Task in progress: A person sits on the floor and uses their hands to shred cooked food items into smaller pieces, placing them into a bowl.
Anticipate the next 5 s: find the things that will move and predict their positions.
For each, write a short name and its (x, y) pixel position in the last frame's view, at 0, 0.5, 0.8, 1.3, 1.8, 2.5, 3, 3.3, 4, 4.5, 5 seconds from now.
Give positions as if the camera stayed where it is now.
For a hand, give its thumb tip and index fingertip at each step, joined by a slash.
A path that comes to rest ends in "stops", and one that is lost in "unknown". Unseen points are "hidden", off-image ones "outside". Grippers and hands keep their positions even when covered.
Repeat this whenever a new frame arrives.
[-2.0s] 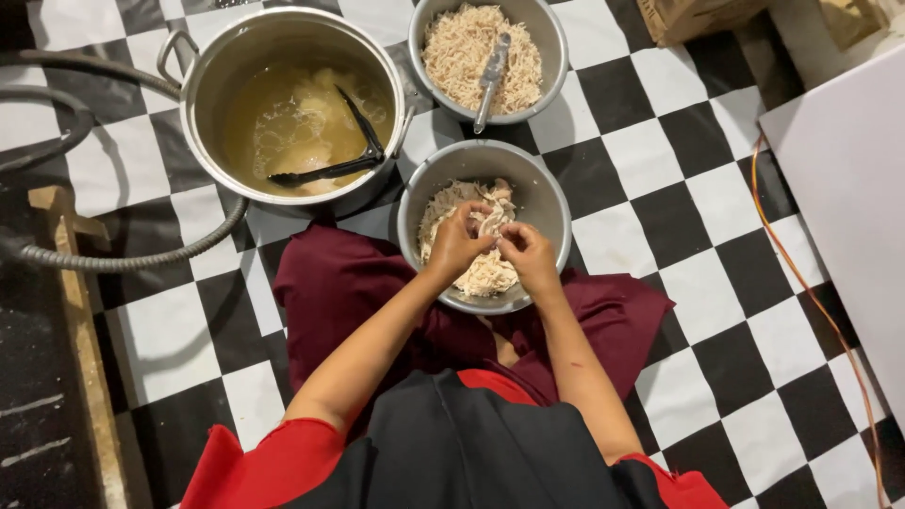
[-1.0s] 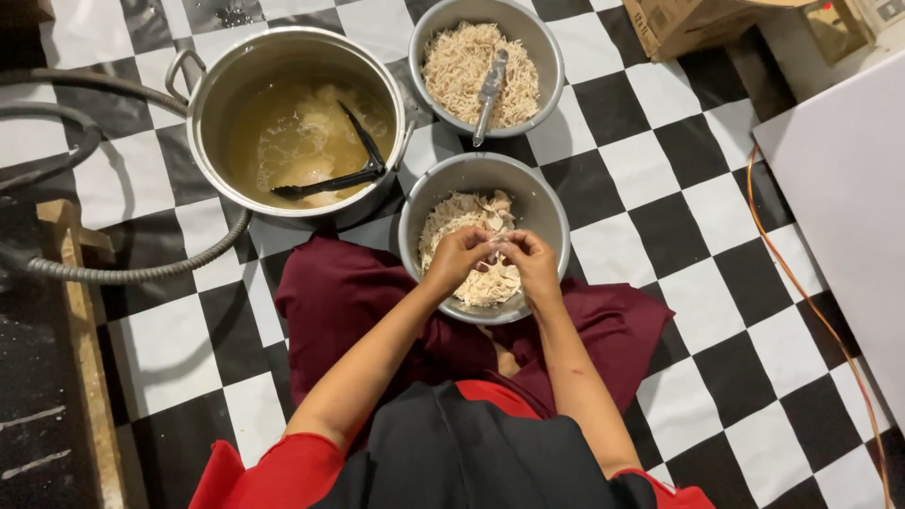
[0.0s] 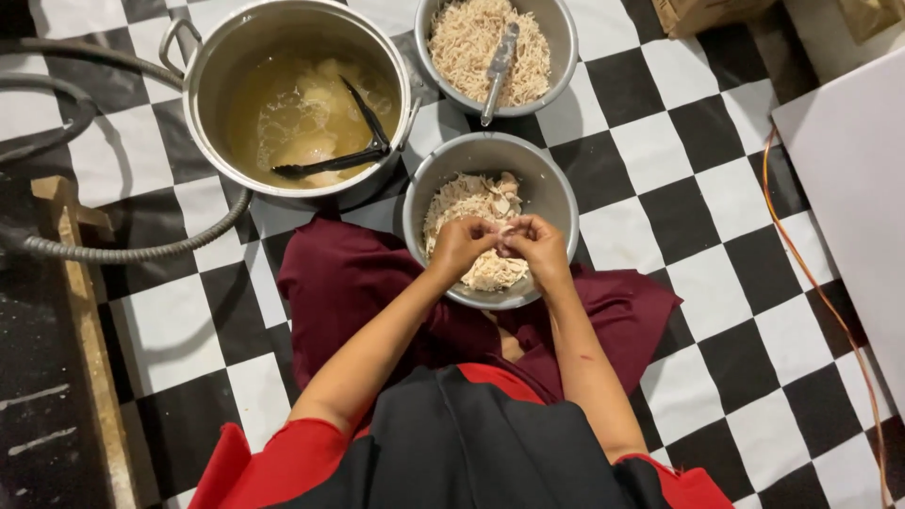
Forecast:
piece of cooked chicken: (501, 235) (498, 232) (501, 233) (495, 229) (505, 219) (494, 225) (498, 220) (493, 226) (488, 215) (503, 229) (508, 220)
left hand: (503, 241)/(500, 235) (495, 236)/(492, 232) (495, 234)/(491, 227) (494, 231)/(491, 230) (485, 225)/(491, 216) (486, 230)/(481, 197) (490, 230)/(487, 198) (487, 232)/(482, 193) (488, 230)/(488, 214) (500, 235)/(497, 230) (496, 228)/(494, 223)
right hand: (505, 241)/(508, 224) (500, 237)/(506, 226) (508, 233)/(508, 225) (498, 234)/(501, 227) (513, 225)/(518, 212) (512, 227)/(504, 222) (511, 228)/(503, 219) (494, 230)/(500, 221) (516, 231)/(515, 223) (503, 236)/(510, 221) (527, 221)/(519, 214)

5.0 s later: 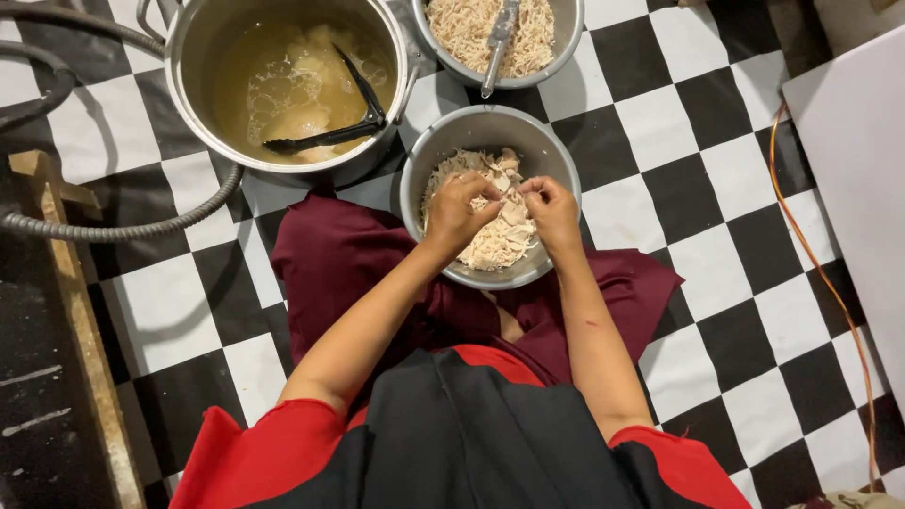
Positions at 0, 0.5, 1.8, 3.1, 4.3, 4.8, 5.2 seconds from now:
left hand: (497, 206)/(495, 201) (501, 225)/(499, 219) (505, 219)/(495, 193) (488, 208)/(485, 172) (502, 216)/(499, 172) stops
right hand: (529, 199)/(521, 192) (537, 210)/(531, 199) (509, 214)/(520, 188) (529, 207)/(536, 190) (504, 217)/(508, 202) (505, 207)/(511, 197) (503, 217)/(506, 203)

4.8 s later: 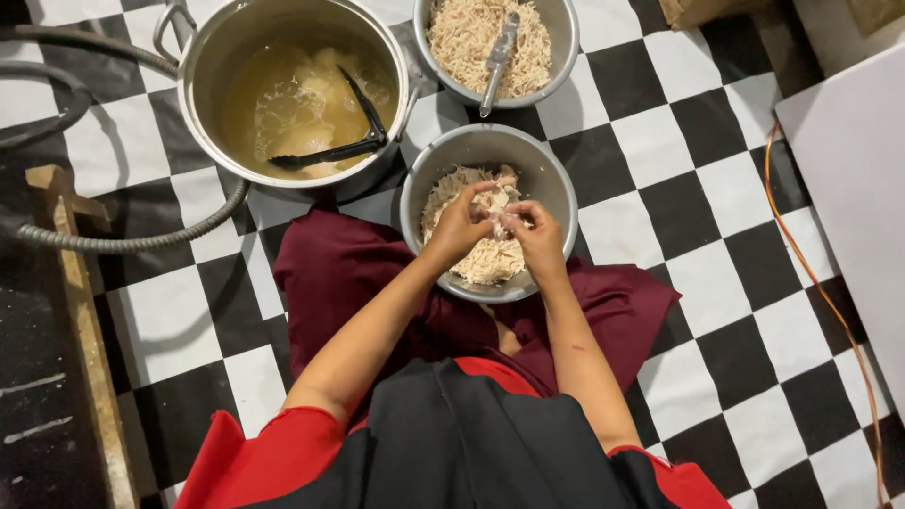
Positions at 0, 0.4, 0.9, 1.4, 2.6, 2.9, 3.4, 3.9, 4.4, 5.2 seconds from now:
piece of cooked chicken: hidden hidden hidden hidden hidden hidden (505, 216) (508, 195) (502, 187) hidden
left hand: (492, 228)/(495, 186) (497, 230)/(492, 182) (493, 231)/(494, 184) (497, 223)/(499, 177) (481, 237)/(470, 226) (494, 239)/(492, 242) (495, 226)/(494, 218) (510, 203)/(500, 201) (501, 193)/(498, 189) (462, 209)/(463, 205)
right hand: (501, 219)/(508, 210) (499, 230)/(502, 216) (501, 231)/(504, 219) (497, 220)/(502, 213) (532, 225)/(535, 215) (534, 233)/(537, 218) (511, 222)/(511, 211) (510, 206)/(520, 175) (496, 199)/(502, 178) (491, 231)/(485, 222)

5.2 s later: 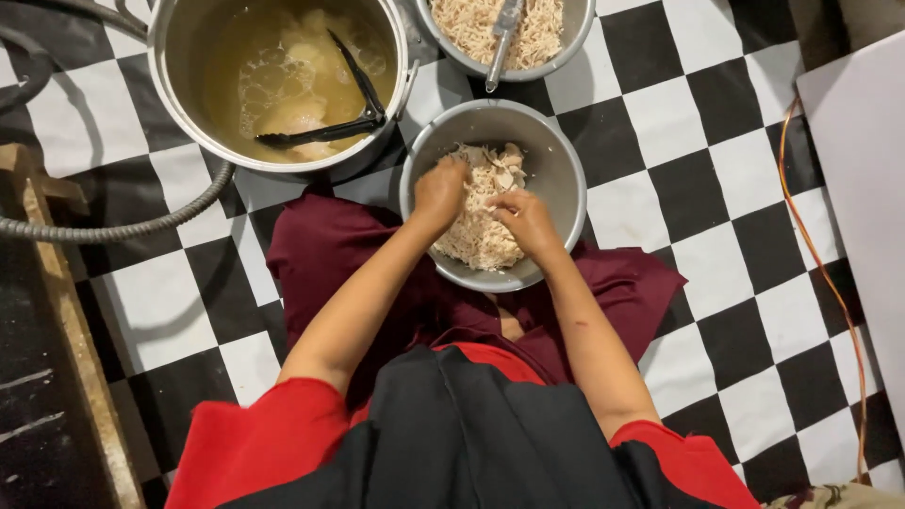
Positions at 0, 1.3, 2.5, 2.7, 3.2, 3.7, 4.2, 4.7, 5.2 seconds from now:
piece of cooked chicken: hidden (508, 219) (503, 207) (499, 200) (508, 208) (507, 206) (500, 201) (505, 210) (509, 204)
left hand: (462, 189)/(463, 184) (504, 228)/(506, 216) (504, 213)/(504, 172) (496, 210)/(496, 169) (496, 213)/(497, 173) (496, 208)/(492, 168) (495, 204)/(492, 161) (479, 209)/(490, 201) (501, 210)/(497, 204)
right hand: (493, 216)/(487, 206) (510, 224)/(512, 209) (509, 211)/(510, 194) (532, 207)/(521, 199) (528, 206)/(518, 200) (521, 210)/(517, 199) (506, 209)/(509, 193) (528, 221)/(518, 194) (523, 207)/(523, 195)

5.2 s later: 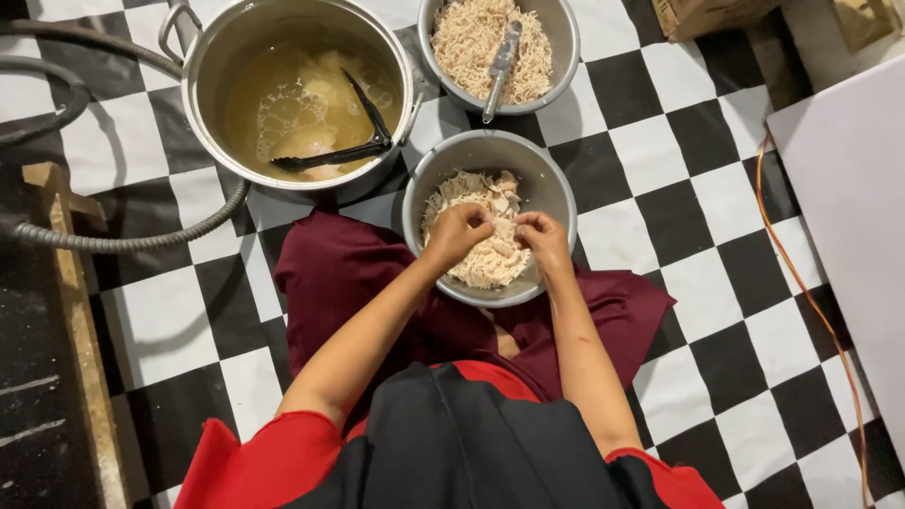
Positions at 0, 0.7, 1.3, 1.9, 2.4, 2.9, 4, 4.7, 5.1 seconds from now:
left hand: (495, 231)/(492, 225) (455, 198)/(458, 189) (453, 216)/(460, 209) (449, 222)/(456, 214) (471, 207)/(465, 205) (463, 213)/(461, 215) (505, 232)/(502, 225) (496, 231)/(492, 193) (492, 228)/(485, 186)
right hand: (517, 229)/(516, 218) (468, 230)/(455, 222) (466, 224)/(466, 214) (468, 207)/(471, 210) (498, 201)/(499, 197) (515, 256)/(519, 243) (517, 231)/(520, 216) (501, 236)/(505, 225) (500, 236)/(501, 225)

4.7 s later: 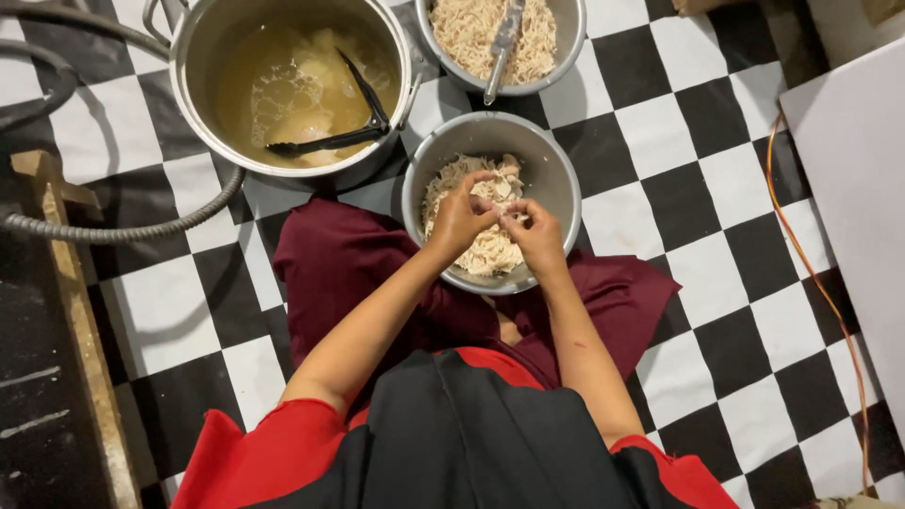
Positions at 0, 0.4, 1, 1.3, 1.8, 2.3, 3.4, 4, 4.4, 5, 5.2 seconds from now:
left hand: (498, 218)/(494, 178) (493, 214)/(486, 171) (490, 217)/(488, 174) (504, 229)/(495, 220) (490, 218)/(490, 212) (495, 211)/(489, 192) (492, 217)/(484, 177) stops
right hand: (503, 222)/(507, 210) (502, 222)/(503, 210) (502, 216)/(500, 210) (519, 212)/(527, 211) (517, 213)/(512, 215) (505, 214)/(504, 216) (500, 217)/(506, 204) (515, 216)/(509, 208) (519, 219)/(513, 207) (505, 222)/(509, 208) (524, 217)/(520, 205)

